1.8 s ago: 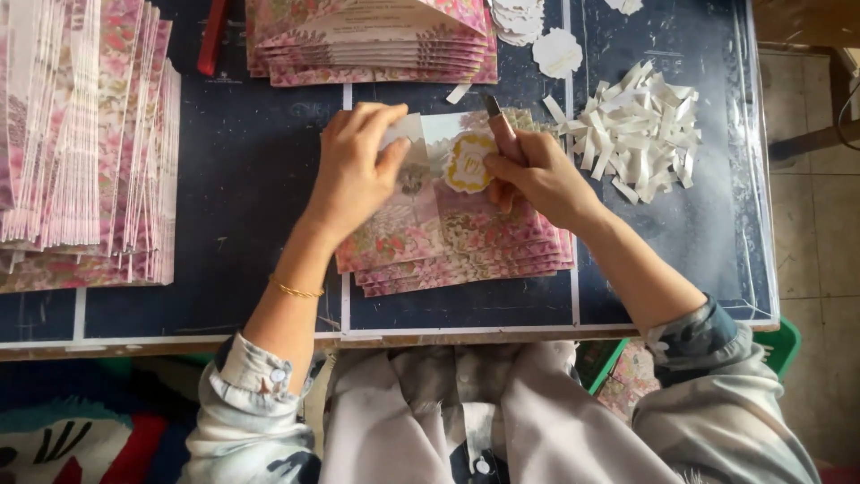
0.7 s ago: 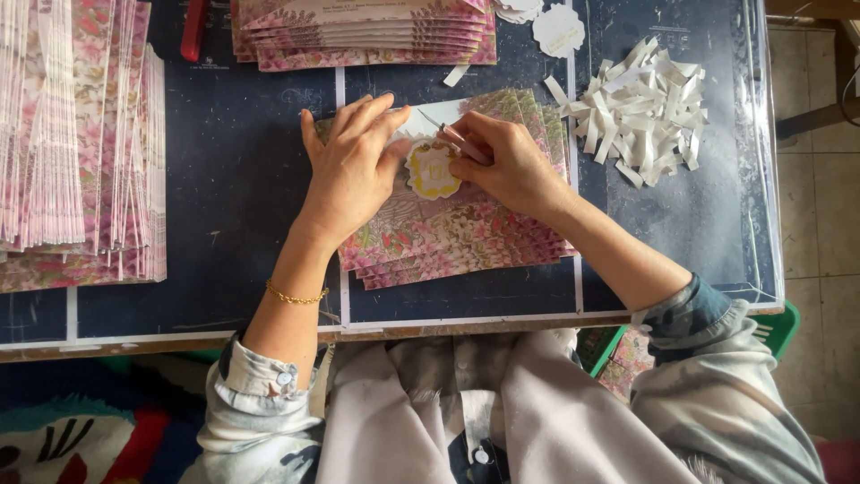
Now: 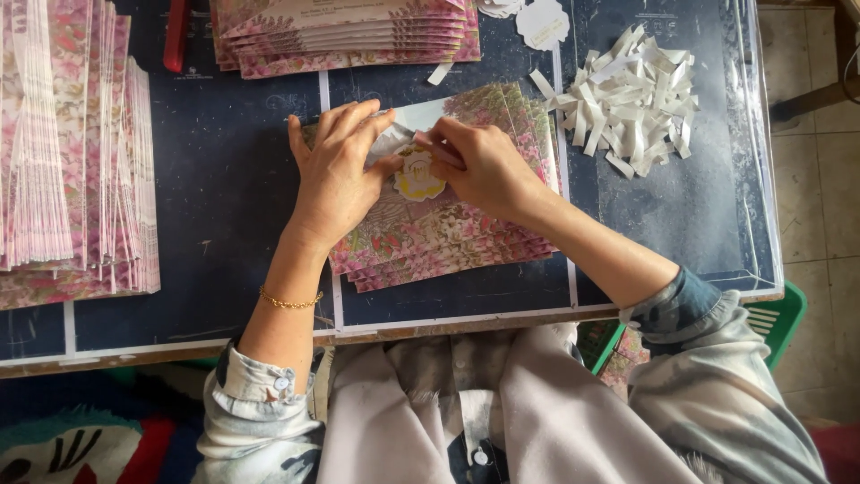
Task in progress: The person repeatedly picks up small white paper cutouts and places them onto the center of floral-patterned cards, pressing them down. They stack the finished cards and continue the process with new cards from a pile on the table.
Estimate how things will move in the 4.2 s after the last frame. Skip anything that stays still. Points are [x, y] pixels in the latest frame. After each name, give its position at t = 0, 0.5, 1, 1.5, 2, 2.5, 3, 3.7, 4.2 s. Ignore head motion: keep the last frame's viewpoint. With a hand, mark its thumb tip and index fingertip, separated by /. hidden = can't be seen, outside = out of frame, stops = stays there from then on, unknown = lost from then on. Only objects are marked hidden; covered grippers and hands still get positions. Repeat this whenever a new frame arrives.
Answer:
stack of floral cards: [437, 188] [437, 188] [446, 186] [432, 199] [442, 183] [429, 166] [420, 186] stops
pink craft knife: [438, 148] [570, 120] [626, 186] [619, 187] stops
white and gold paper cutout: [419, 175] [412, 153] [389, 142] [421, 182] [428, 181] [437, 180] [428, 183] stops
left hand: [404, 162]/[392, 119] [371, 165]/[329, 103] [341, 186]/[272, 128] [351, 223]/[329, 199] [364, 271]/[284, 128] [388, 206]/[328, 157] [385, 205]/[320, 181] [423, 222]/[392, 161] [426, 224]/[402, 167]
right hand: [434, 168]/[431, 151] [542, 142]/[543, 118] [522, 205]/[560, 142] [515, 226]/[565, 137] [529, 217]/[559, 102] [471, 186]/[498, 148] [484, 177]/[490, 131] [441, 173]/[459, 167] [438, 172]/[457, 167]

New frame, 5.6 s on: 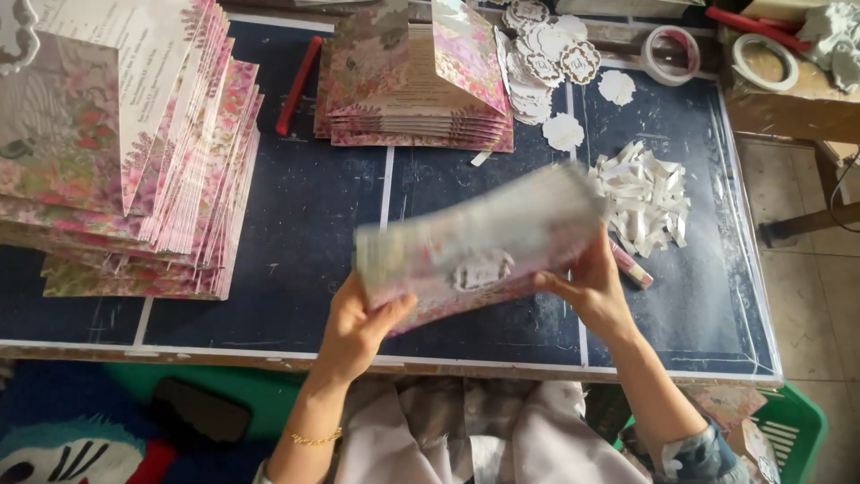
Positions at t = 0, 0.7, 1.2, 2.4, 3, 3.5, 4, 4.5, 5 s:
stack of floral cards: [477, 253] [469, 286] [456, 280] outside outside [3, 112] outside [211, 119] [211, 119]
pink craft knife: [629, 263] [629, 263] [629, 263] [629, 263] [629, 263] hidden hidden hidden [601, 241]
white and gold paper cutout: [480, 270] [471, 290] [465, 306] hidden outside outside outside outside hidden
left hand: [424, 299]/[409, 256] [418, 323]/[393, 298] [403, 332]/[410, 311] outside outside outside [44, 255]/outside [91, 232]/[15, 128] [309, 207]/[277, 160]
right hand: [524, 279]/[565, 208] [503, 292]/[509, 243] [504, 297]/[510, 276] [134, 74]/outside [146, 120]/[154, 99] [256, 52]/[125, 9] [251, 75]/[125, 28] [395, 119]/[324, 96] [602, 254]/[598, 223]

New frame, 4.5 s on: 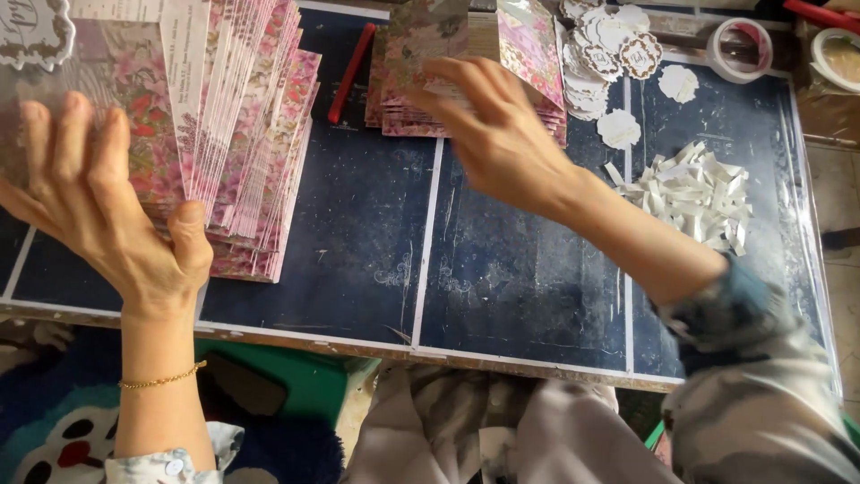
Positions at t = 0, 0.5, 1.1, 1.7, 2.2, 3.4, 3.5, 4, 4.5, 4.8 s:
pink craft knife: hidden [666, 249] [682, 235] [675, 203] [656, 176] [574, 175] [565, 180] [565, 195] [566, 208] [566, 216]
floral gatefold card: [473, 51] [473, 51] [497, 71] [528, 238] [515, 248] stops
white and gold paper cutout: [618, 129] [618, 129] [618, 129] [618, 129] [618, 129] [535, 157] [541, 160] [549, 170] [555, 179] [523, 238]
left hand: [196, 218]/[126, 114] [388, 202]/[362, 154] [447, 86]/[466, 37] [486, 286]/[502, 247] [531, 254]/[521, 237] [549, 181]/[546, 188] [543, 182]/[548, 188] [550, 186]/[555, 193] [531, 185]/[549, 190] [487, 166]/[500, 155]
right hand: [468, 116]/[405, 91] [662, 262]/[661, 230] [686, 273]/[687, 239] [661, 225]/[659, 230] [638, 176]/[639, 180] [553, 195]/[552, 153] [546, 199]/[544, 154] [644, 193]/[672, 175] [579, 194]/[582, 196] [537, 236]/[578, 241]

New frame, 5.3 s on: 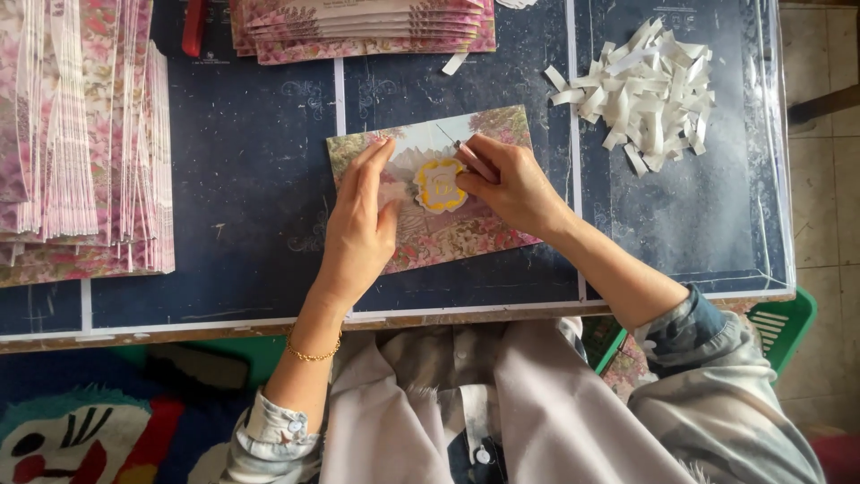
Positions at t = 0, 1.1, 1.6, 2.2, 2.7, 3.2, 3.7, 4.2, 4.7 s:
pink craft knife: [474, 161] [463, 158] hidden hidden hidden hidden outside [487, 112] [522, 81]
floral gatefold card: [357, 9] [357, 9] [403, 100] [442, 177] [440, 189] stops
white and gold paper cutout: hidden hidden hidden hidden hidden hidden [526, 27] [484, 94] [468, 97]
left hand: [393, 199]/[394, 139] [424, 204]/[420, 173] unknown
right hand: [456, 180]/[470, 176] [457, 183]/[464, 163] [437, 212]/[440, 184] [519, 304]/[493, 295] [512, 125]/[522, 138] outside [567, 11]/[569, 22] [470, 132]/[471, 130] [488, 95]/[494, 100]

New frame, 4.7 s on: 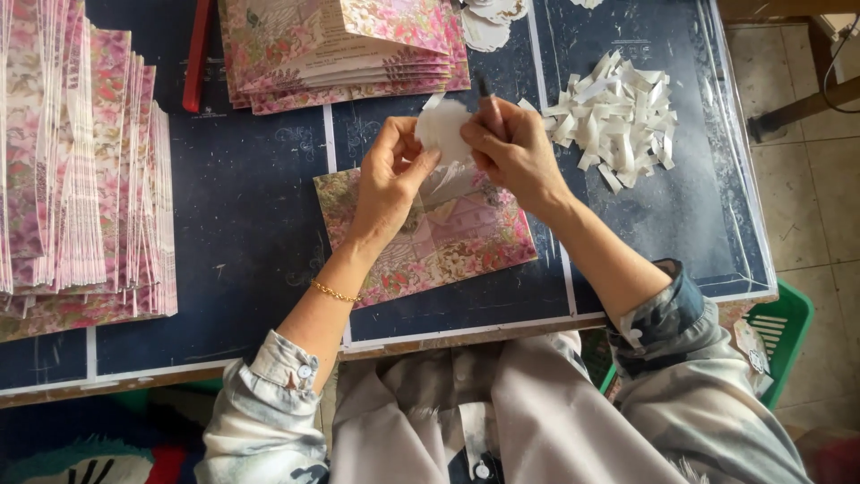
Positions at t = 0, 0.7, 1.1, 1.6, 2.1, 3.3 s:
pink craft knife: [492, 113] hidden hidden [459, 189] [458, 194] [446, 192]
white and gold paper cutout: [445, 130] [456, 155] [455, 146] [431, 211] [429, 215] [423, 214]
left hand: [440, 153]/[432, 137] [443, 168]/[445, 123] [444, 159]/[439, 117] [381, 135]/[383, 103] [387, 230]/[396, 157] [409, 240]/[389, 174]
right hand: [463, 128]/[469, 132] [496, 138]/[473, 112] [499, 162]/[518, 142] [448, 209]/[481, 203] [442, 217]/[443, 202] [438, 215]/[439, 191]

